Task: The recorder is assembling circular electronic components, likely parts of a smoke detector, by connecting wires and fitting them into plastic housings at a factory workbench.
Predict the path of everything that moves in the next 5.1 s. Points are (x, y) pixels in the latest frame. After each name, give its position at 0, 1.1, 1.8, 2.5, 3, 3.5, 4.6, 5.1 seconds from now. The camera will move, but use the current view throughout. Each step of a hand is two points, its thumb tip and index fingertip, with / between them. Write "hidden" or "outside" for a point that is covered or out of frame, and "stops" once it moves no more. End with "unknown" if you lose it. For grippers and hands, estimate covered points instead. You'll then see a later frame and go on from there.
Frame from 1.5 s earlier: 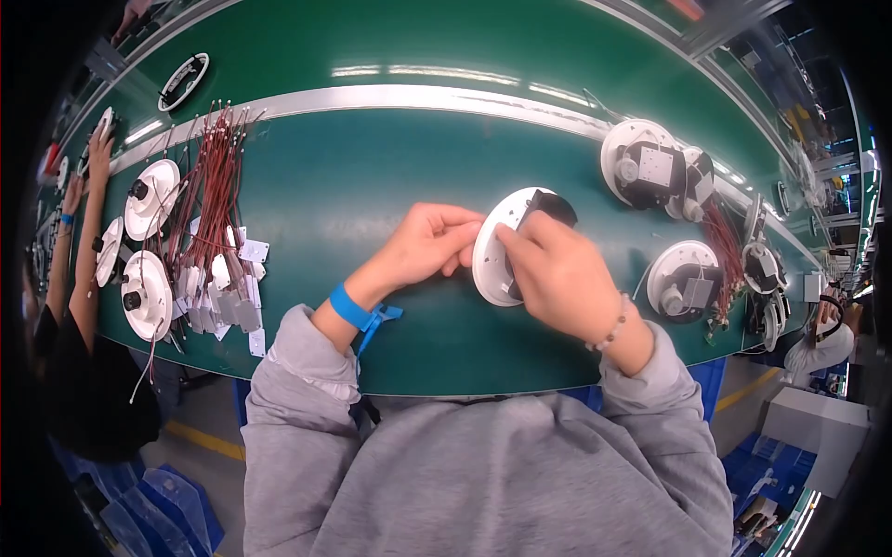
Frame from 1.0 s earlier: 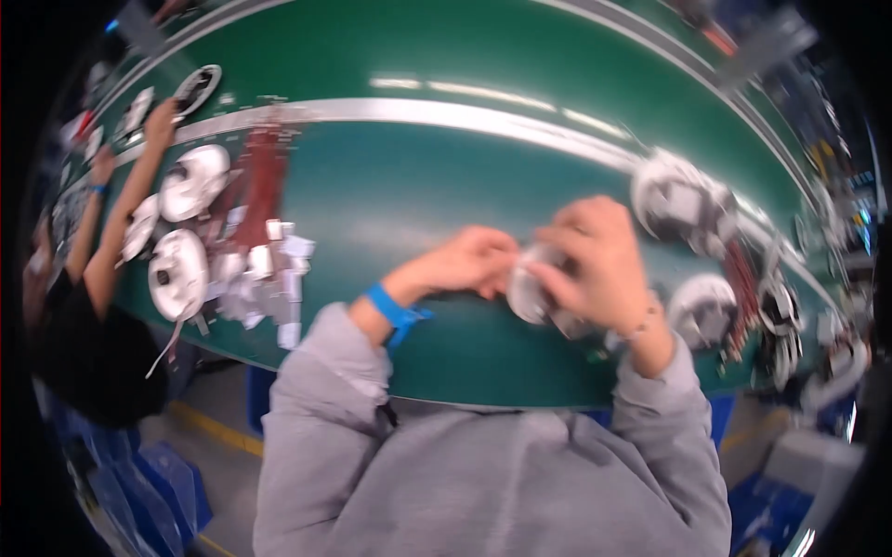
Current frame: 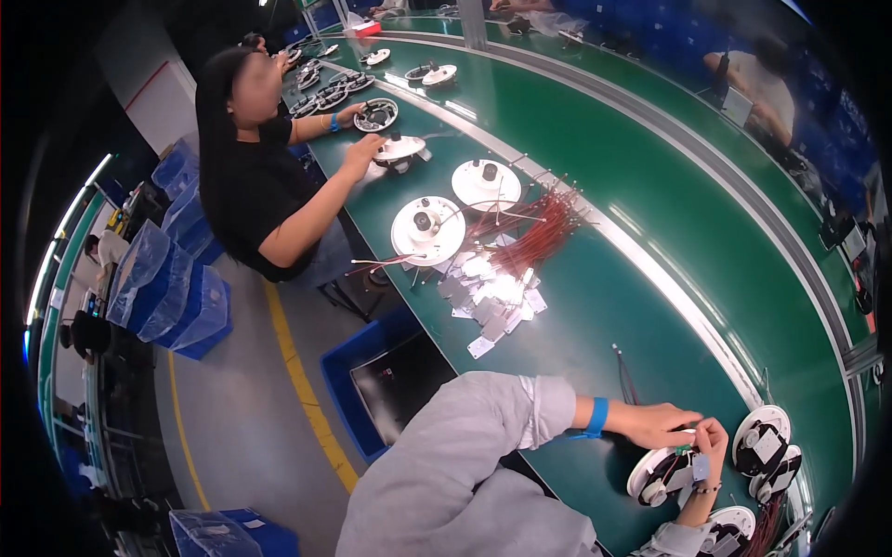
white round housing with black module: (666, 472) (404, 162) (425, 174) stops
white round housing with black module: (728, 536) (728, 536) (723, 538) (683, 433) (678, 425) (680, 417) stops
red wire with white tag: hidden hidden hidden hidden hidden (545, 276) (657, 408) (652, 477)
red wire with small green circuit board: hidden hidden hidden hidden hidden hidden (725, 527) (691, 468)
left hand: (689, 443)/(695, 427) (423, 178)/(409, 173) (629, 321)/(650, 310) (533, 255)/(528, 241) (518, 259)/(496, 255) (539, 259)/(542, 258) (669, 396)/(664, 401) (658, 472)/(655, 471)
right hand: (696, 427)/(695, 434) (658, 510)/(656, 526) (747, 525)/(754, 520) (720, 440)/(709, 434) (717, 447)/(706, 434) (716, 475)/(712, 467) (739, 517)/(731, 522) (667, 467)/(672, 469)

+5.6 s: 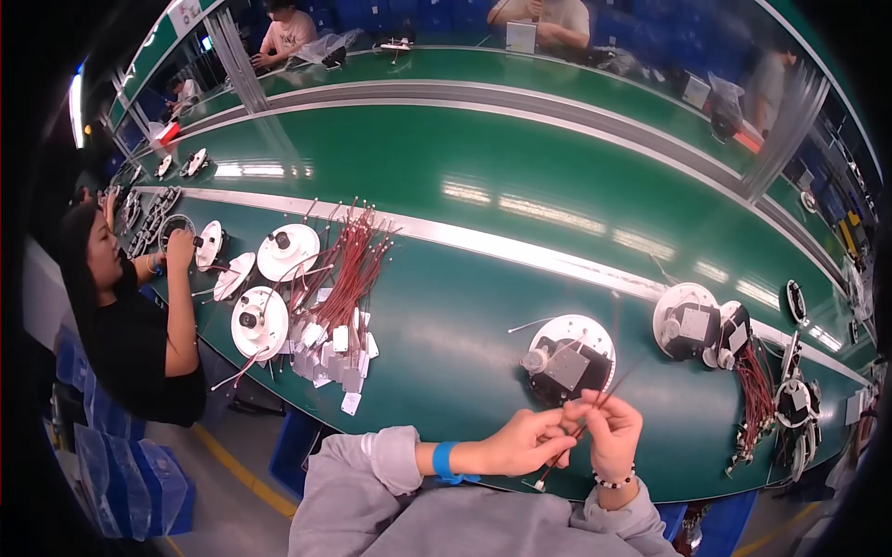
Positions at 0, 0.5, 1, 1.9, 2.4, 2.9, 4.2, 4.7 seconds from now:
white round housing with black module: (570, 361) (570, 361) (569, 393) stops
red wire with white tag: (569, 439) (624, 414) (609, 392) (623, 379) (631, 384) (602, 399) (574, 368) (560, 365)
red wire with small green circuit board: (588, 411) (635, 375) (610, 348) (623, 340) (635, 340) (594, 376) (578, 370) (630, 379)
left hand: (570, 439)/(574, 435) (571, 387)/(587, 377) (544, 374)/(528, 363) (567, 367)/(547, 375) (566, 361)/(569, 366) (571, 366)/(581, 339) (551, 362)/(552, 367) (555, 358)/(565, 365)
right hand: (589, 408)/(585, 394) (639, 353)/(622, 377) (617, 338)/(606, 356) (628, 332)/(622, 354) (642, 334)/(632, 345) (595, 372)/(589, 364) (582, 373)/(586, 372) (575, 368)/(566, 330)

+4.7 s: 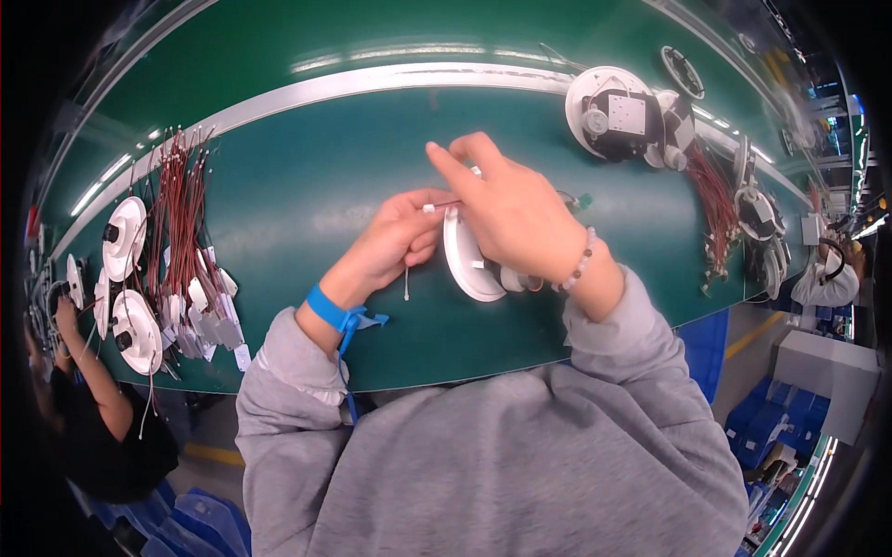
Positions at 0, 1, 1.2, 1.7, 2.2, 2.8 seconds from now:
white round housing with black module: (481, 244) (474, 233) (473, 226) (468, 238) (488, 236) (481, 239)
red wire with small green circuit board: (560, 199) (569, 173) (568, 169) (559, 182) (603, 191) (562, 179)
left hand: (443, 197)/(462, 202) (417, 204)/(427, 203) (417, 203)/(426, 205) (417, 213)/(428, 213) (441, 213)/(454, 207) (437, 218)/(448, 213)
right hand: (476, 203)/(441, 154) (470, 218)/(472, 204) (468, 199)/(468, 191) (461, 213)/(461, 206) (494, 197)/(504, 193) (480, 219)/(479, 207)

